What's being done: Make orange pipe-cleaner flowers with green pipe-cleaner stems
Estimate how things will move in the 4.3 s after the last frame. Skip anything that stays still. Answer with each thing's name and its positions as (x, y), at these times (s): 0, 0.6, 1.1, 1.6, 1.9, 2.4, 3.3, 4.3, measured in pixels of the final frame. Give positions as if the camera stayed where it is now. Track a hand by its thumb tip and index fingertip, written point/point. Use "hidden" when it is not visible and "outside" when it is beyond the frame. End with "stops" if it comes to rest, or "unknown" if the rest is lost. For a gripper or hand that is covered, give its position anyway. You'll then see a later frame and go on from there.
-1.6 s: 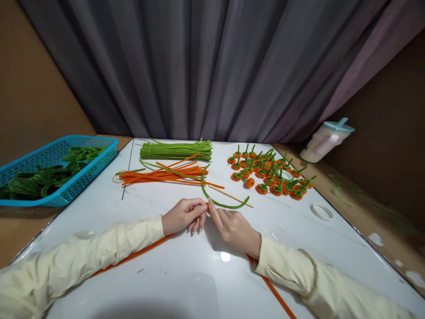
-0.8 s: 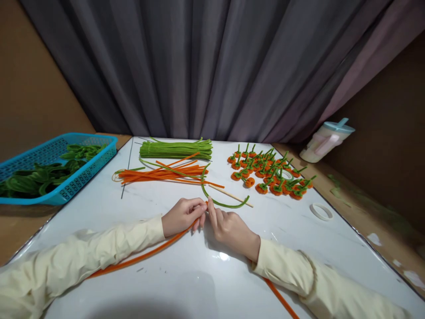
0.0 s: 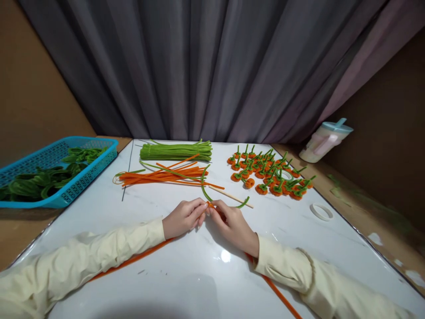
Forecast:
orange pipe cleaner: (149, 252) (148, 253) (148, 253) (146, 254) (144, 259) (144, 261) (143, 260) (141, 262)
orange pipe cleaner: (266, 278) (250, 262) (249, 261) (249, 261) (248, 260) (248, 261) (248, 264) (249, 261)
left hand: (208, 205)/(205, 217) (208, 207)/(205, 216) (205, 210)/(205, 217) (204, 213)/(205, 218) (204, 211)/(209, 213) (204, 213)/(210, 209) (204, 211)/(209, 203) (201, 216)/(210, 210)
right hand: (212, 209)/(208, 210) (211, 211)/(210, 219) (212, 212)/(211, 219) (212, 214)/(211, 221) (213, 213)/(212, 219) (212, 214)/(210, 220) (212, 211)/(207, 207) (213, 214)/(210, 220)

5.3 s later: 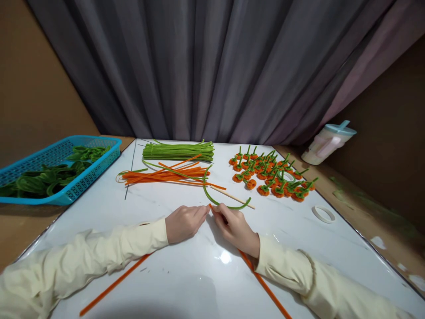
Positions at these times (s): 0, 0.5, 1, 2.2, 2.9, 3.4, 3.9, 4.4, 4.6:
orange pipe cleaner: (143, 259) (143, 258) (145, 260) (124, 251) (111, 262) (105, 266) stops
left hand: (207, 214)/(208, 215) (206, 214)/(209, 213) (201, 215)/(211, 207) (194, 215)/(207, 213) (203, 214)/(204, 214) (203, 217)/(199, 219) (203, 218)/(198, 221) stops
right hand: (217, 214)/(217, 220) (217, 215)/(214, 220) (217, 213)/(212, 215) (216, 218)/(209, 209) (216, 217)/(207, 208) (214, 218)/(206, 211) (215, 219)/(210, 216) stops

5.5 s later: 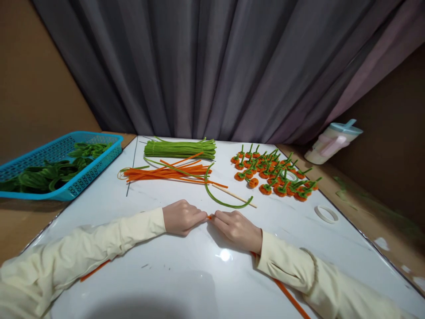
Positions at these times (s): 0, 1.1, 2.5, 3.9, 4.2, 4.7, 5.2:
orange pipe cleaner: (106, 262) (108, 262) (106, 261) hidden (123, 232) (121, 230) (154, 214)
orange pipe cleaner: (254, 255) (255, 255) (255, 255) hidden (243, 237) (264, 243) (263, 227)
left hand: (204, 220)/(202, 220) (205, 220)/(203, 220) (205, 225)/(203, 225) (212, 221)/(210, 219) (213, 215)/(209, 220) (210, 212)/(209, 218) (213, 208)/(217, 213)
right hand: (215, 222)/(215, 226) (216, 222)/(216, 227) (210, 224)/(217, 229) (215, 215)/(221, 224) (216, 218)/(222, 226) (220, 219)/(224, 223) (219, 212)/(230, 223)

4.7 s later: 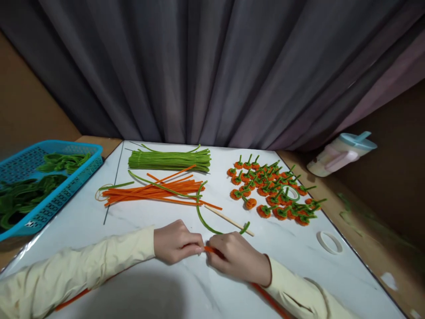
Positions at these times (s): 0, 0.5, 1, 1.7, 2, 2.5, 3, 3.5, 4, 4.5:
orange pipe cleaner: (86, 292) (131, 260) (137, 212) (165, 226) (167, 223) (166, 224) (166, 224) (164, 225) (166, 222) (166, 220)
orange pipe cleaner: (260, 290) (260, 272) (264, 278) (263, 275) (264, 276) (259, 278) (258, 277) stops
left hand: (200, 248)/(199, 254) (203, 245)/(208, 248) (214, 247)/(199, 253) (212, 250)/(207, 249) (210, 250)/(212, 250) (210, 243)/(209, 244) (208, 241)/(212, 241) (203, 239)/(210, 239) (204, 239)/(209, 239) (206, 235)/(207, 236)
right hand: (212, 252)/(216, 259) (210, 250)/(222, 260) (210, 254)/(223, 261) (212, 252)/(228, 260) (214, 254)/(230, 259) (215, 251)/(229, 256) (212, 246)/(215, 251) (213, 243)/(217, 252) (213, 244)/(215, 252) (216, 242)/(213, 245)

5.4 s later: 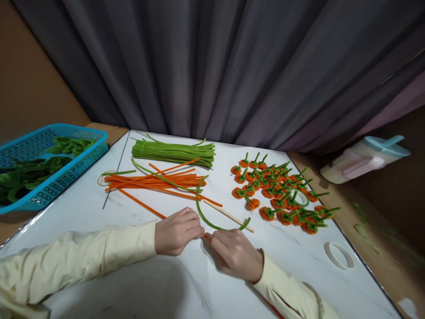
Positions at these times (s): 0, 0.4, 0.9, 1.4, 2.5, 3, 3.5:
orange pipe cleaner: (252, 285) (252, 285) (249, 279) (247, 281) (244, 281) stops
left hand: (200, 234)/(203, 236) (200, 234)/(206, 232) (199, 230)/(204, 229) (199, 233)/(202, 235) (194, 238)/(200, 243) (198, 240)/(201, 245) (203, 243)/(206, 241)
right hand: (213, 244)/(209, 248) (211, 238)/(208, 244) (209, 233)/(207, 237) (209, 240)/(206, 245) (204, 251)/(215, 255) (204, 249)/(216, 254) (201, 245)/(213, 253)

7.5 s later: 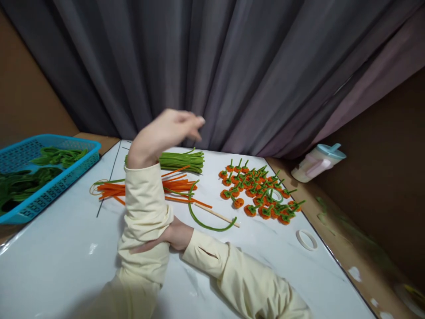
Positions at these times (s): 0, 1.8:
right hand: (134, 255)/(129, 218) (148, 221)/(141, 220)

